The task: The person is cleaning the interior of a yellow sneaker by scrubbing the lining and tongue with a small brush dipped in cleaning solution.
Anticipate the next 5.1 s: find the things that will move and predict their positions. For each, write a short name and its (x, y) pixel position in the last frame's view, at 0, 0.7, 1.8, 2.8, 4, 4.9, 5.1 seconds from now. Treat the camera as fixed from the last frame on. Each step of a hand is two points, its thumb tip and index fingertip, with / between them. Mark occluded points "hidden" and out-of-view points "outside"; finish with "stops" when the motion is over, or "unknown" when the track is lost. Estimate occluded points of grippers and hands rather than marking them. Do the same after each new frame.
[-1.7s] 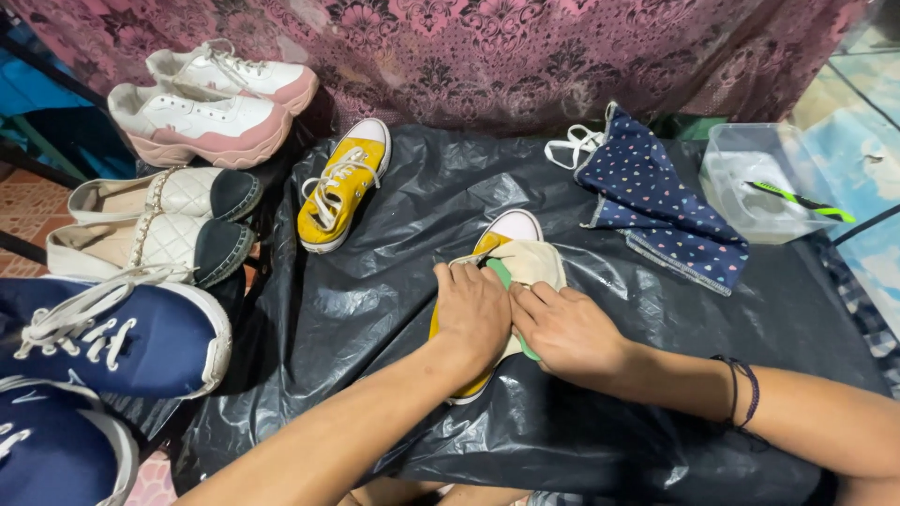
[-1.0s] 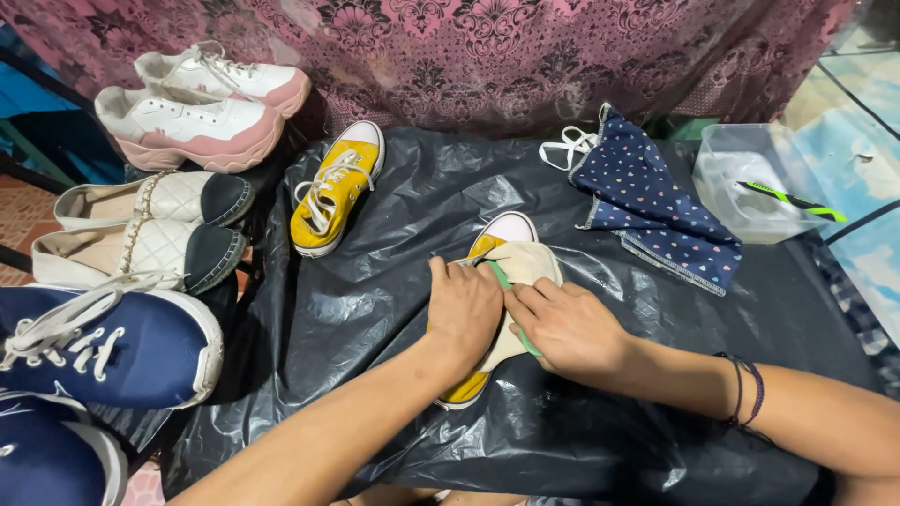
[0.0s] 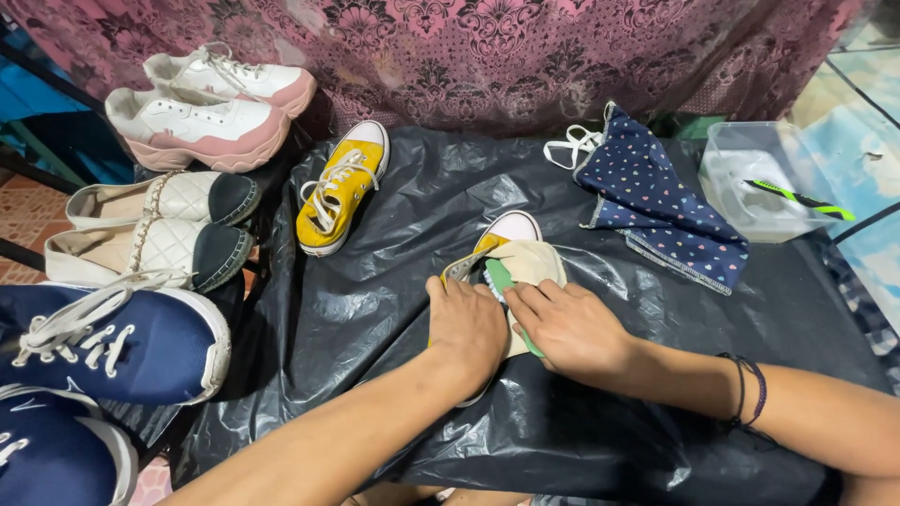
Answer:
unlaced yellow sneaker: (489, 298) (491, 309) (481, 288) (472, 303) (491, 273) stops
green scrub brush: (508, 295) (506, 295) (503, 291) (504, 292) (565, 277) (581, 314) (580, 339)
black Converse insole: hidden hidden (475, 292) (453, 304) (486, 356) (557, 351) (560, 351)
left hand: (482, 307)/(476, 306) (492, 318)/(478, 297) (452, 317)/(448, 287) (429, 280)/(427, 289) (437, 428)/(448, 416) (517, 388)/(510, 387) (514, 405)/(513, 351)
right hand: (514, 323)/(506, 289) (513, 324)/(505, 290) (512, 321)/(502, 290) (524, 314)/(509, 282) (549, 278)/(526, 274) (625, 363)/(592, 325) (626, 390)/(582, 354)

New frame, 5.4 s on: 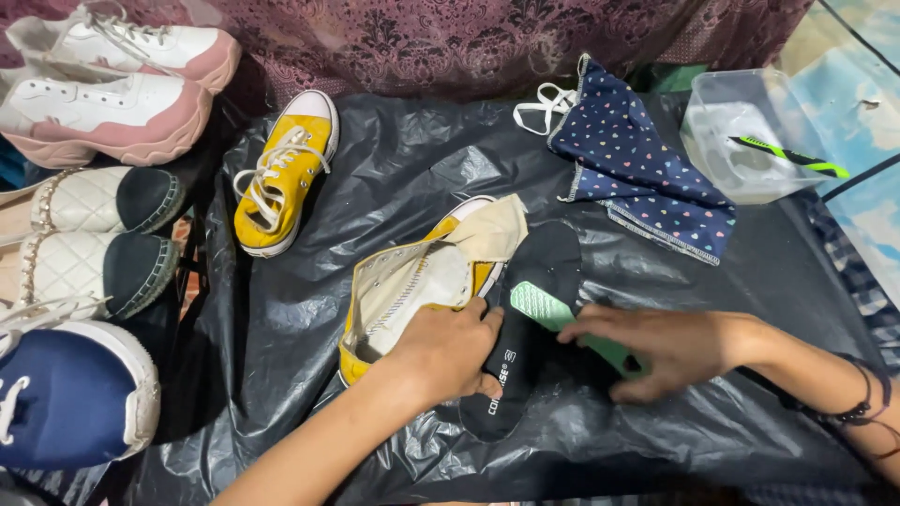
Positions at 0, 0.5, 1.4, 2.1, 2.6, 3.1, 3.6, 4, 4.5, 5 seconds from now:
green scrub brush: (555, 316) (556, 301) (538, 290) (536, 276) (543, 280) (532, 308) (536, 312) (524, 312) (539, 295) (532, 292)
black Converse insole: (523, 333) (524, 344) (527, 333) (522, 316) (519, 315) (517, 327) (518, 335) stops
left hand: (495, 396)/(489, 310) (495, 384)/(489, 324) (521, 322)/(515, 304) (519, 289)/(520, 263) (513, 373)/(514, 256) (502, 394)/(512, 269) (504, 408)/(511, 276) (489, 346)/(523, 266) (483, 327)/(520, 264) (480, 318)/(513, 262)
right hand: (627, 397)/(567, 341) (584, 322)/(569, 303) (561, 303)/(544, 285) (553, 289)/(535, 267) (563, 298)/(554, 279) (551, 338)/(541, 306) (579, 332)/(552, 304) (550, 330)/(532, 309) (566, 318)/(556, 299) (550, 313)/(546, 289)

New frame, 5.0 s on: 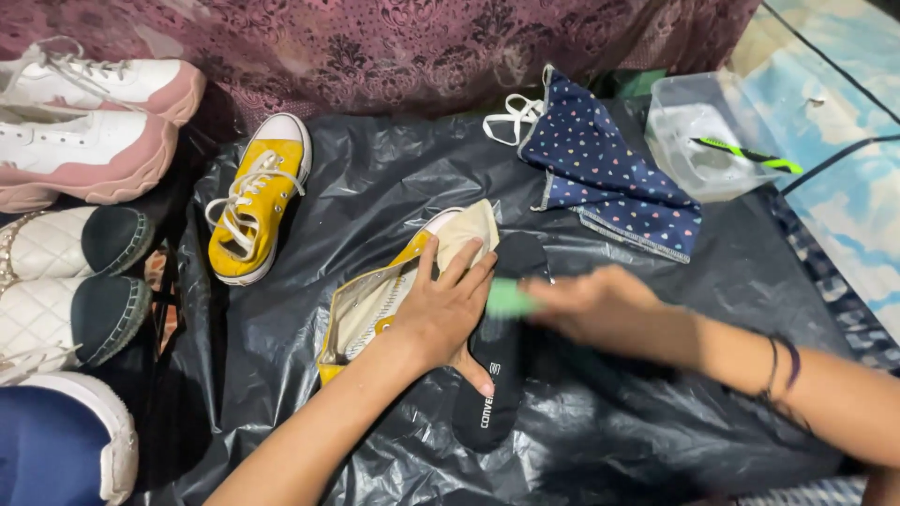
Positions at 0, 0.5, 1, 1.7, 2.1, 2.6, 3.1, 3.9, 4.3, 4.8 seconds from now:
green scrub brush: (515, 298) (516, 301) (515, 298) (522, 250) (515, 294) (514, 287) (522, 277) (523, 323) (537, 264) (542, 352)
left hand: (465, 327)/(493, 270) (472, 322)/(492, 264) (463, 336)/(493, 263) (473, 323)/(496, 255) (485, 344)/(493, 259) (476, 330)/(497, 262) (468, 324)/(498, 261) (502, 407)/(486, 273) (463, 351)/(493, 268) (475, 340)/(492, 268)
right hand: (534, 317)/(528, 294) (531, 322)/(538, 300) (528, 318)/(533, 299) (537, 268)/(541, 252) (527, 313)/(535, 295) (530, 306)/(537, 288) (541, 298)/(536, 280) (553, 339)/(529, 312) (559, 283)/(545, 264) (560, 366)/(538, 343)

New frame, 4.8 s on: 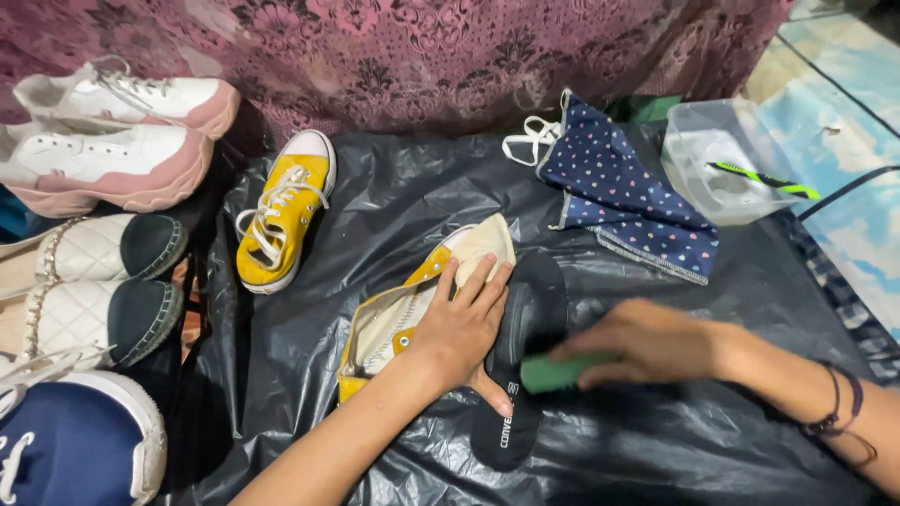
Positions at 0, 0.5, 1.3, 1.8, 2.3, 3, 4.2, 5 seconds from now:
green scrub brush: (558, 371) (570, 312) (571, 332) (571, 330) (573, 316) (567, 317) (560, 299) (540, 306)
left hand: (489, 357)/(507, 285) (500, 389)/(505, 284) (472, 356)/(508, 285) (473, 355)/(507, 286) (520, 416)/(501, 287) (496, 374)/(506, 283) (487, 346)/(511, 285) (501, 362)/(507, 286)
right hand: (577, 386)/(554, 361) (593, 330)/(572, 311) (595, 353)/(563, 327) (594, 351)/(563, 325) (600, 336)/(574, 310) (591, 333)/(567, 302) (580, 314)/(561, 288) (558, 321)/(548, 297)

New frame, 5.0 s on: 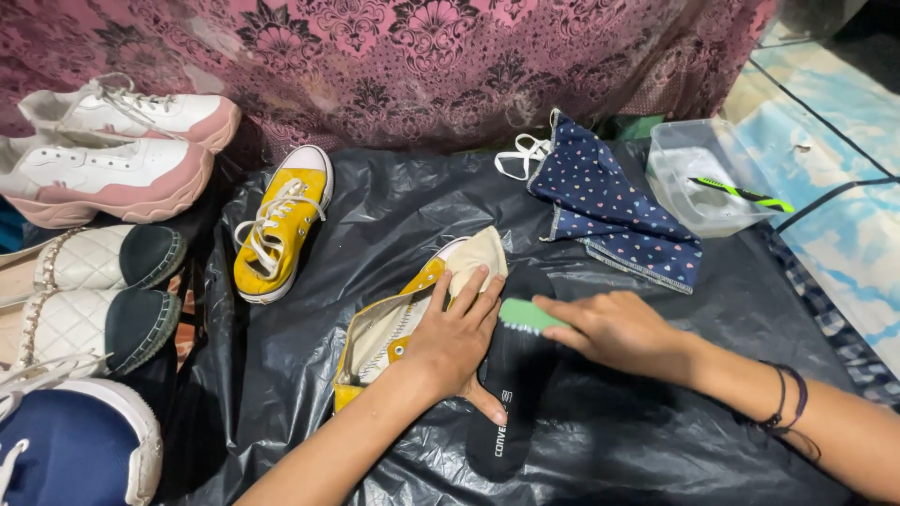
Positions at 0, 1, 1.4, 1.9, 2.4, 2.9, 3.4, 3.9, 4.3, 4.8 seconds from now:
green scrub brush: (532, 318) (533, 295) (533, 304) (523, 304) (525, 295) (524, 280) (530, 284) (531, 277) (525, 306) (529, 292)
left hand: (493, 371)/(499, 297) (508, 421)/(494, 302) (504, 427)/(494, 302) (476, 381)/(498, 300) (486, 381)/(497, 298) (475, 359)/(500, 298) (481, 357)/(500, 298) (496, 383)/(494, 297) (486, 381)/(497, 301) (509, 426)/(494, 304)
right hand: (549, 332)/(539, 309) (556, 313)/(541, 284) (557, 323)/(539, 302) (550, 325)/(530, 300) (544, 313)/(530, 294) (545, 298)/(538, 286) (552, 301)/(542, 291) (551, 292)/(539, 277) (546, 318)/(530, 304) (551, 309)/(538, 293)

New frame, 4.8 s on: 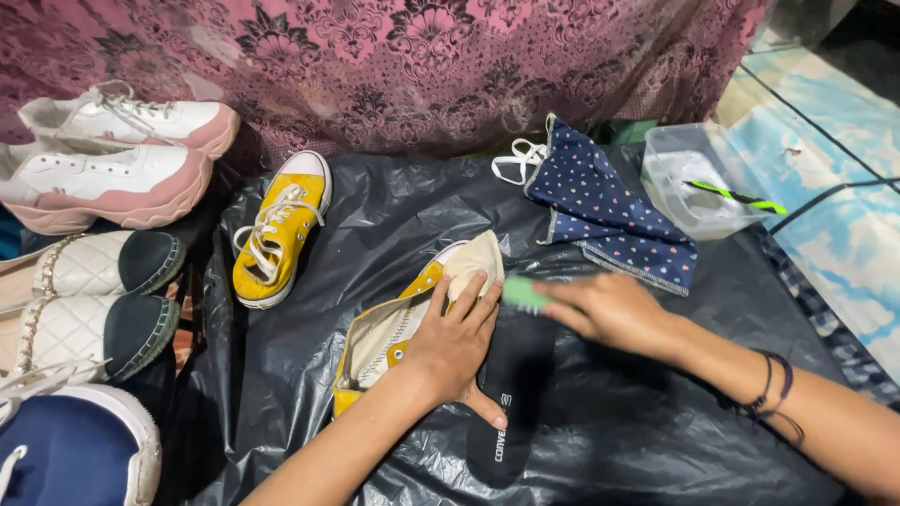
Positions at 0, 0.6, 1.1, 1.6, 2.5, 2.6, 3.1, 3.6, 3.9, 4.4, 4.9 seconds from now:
green scrub brush: (527, 294) (525, 293) (527, 300) (534, 288) (546, 345) (543, 338) (532, 369) (553, 334) (560, 329) (538, 368) (545, 338)
left hand: (509, 427)/(493, 305) (488, 375)/(500, 303) (480, 358)/(502, 305) (476, 359)/(501, 303) (509, 431)/(491, 306) (509, 430)/(491, 306) (495, 407)/(492, 299) (501, 406)/(493, 300) (498, 408)/(492, 300) (491, 388)/(496, 303) (483, 378)/(497, 304)
right hand: (549, 310)/(537, 294) (545, 307)/(533, 292) (548, 316)/(535, 302) (559, 298)/(540, 286) (569, 355)/(544, 338) (568, 348)/(544, 333) (551, 373)/(529, 362) (577, 341)/(556, 329) (577, 331)/(556, 313) (547, 358)/(521, 345) (561, 328)/(541, 316)

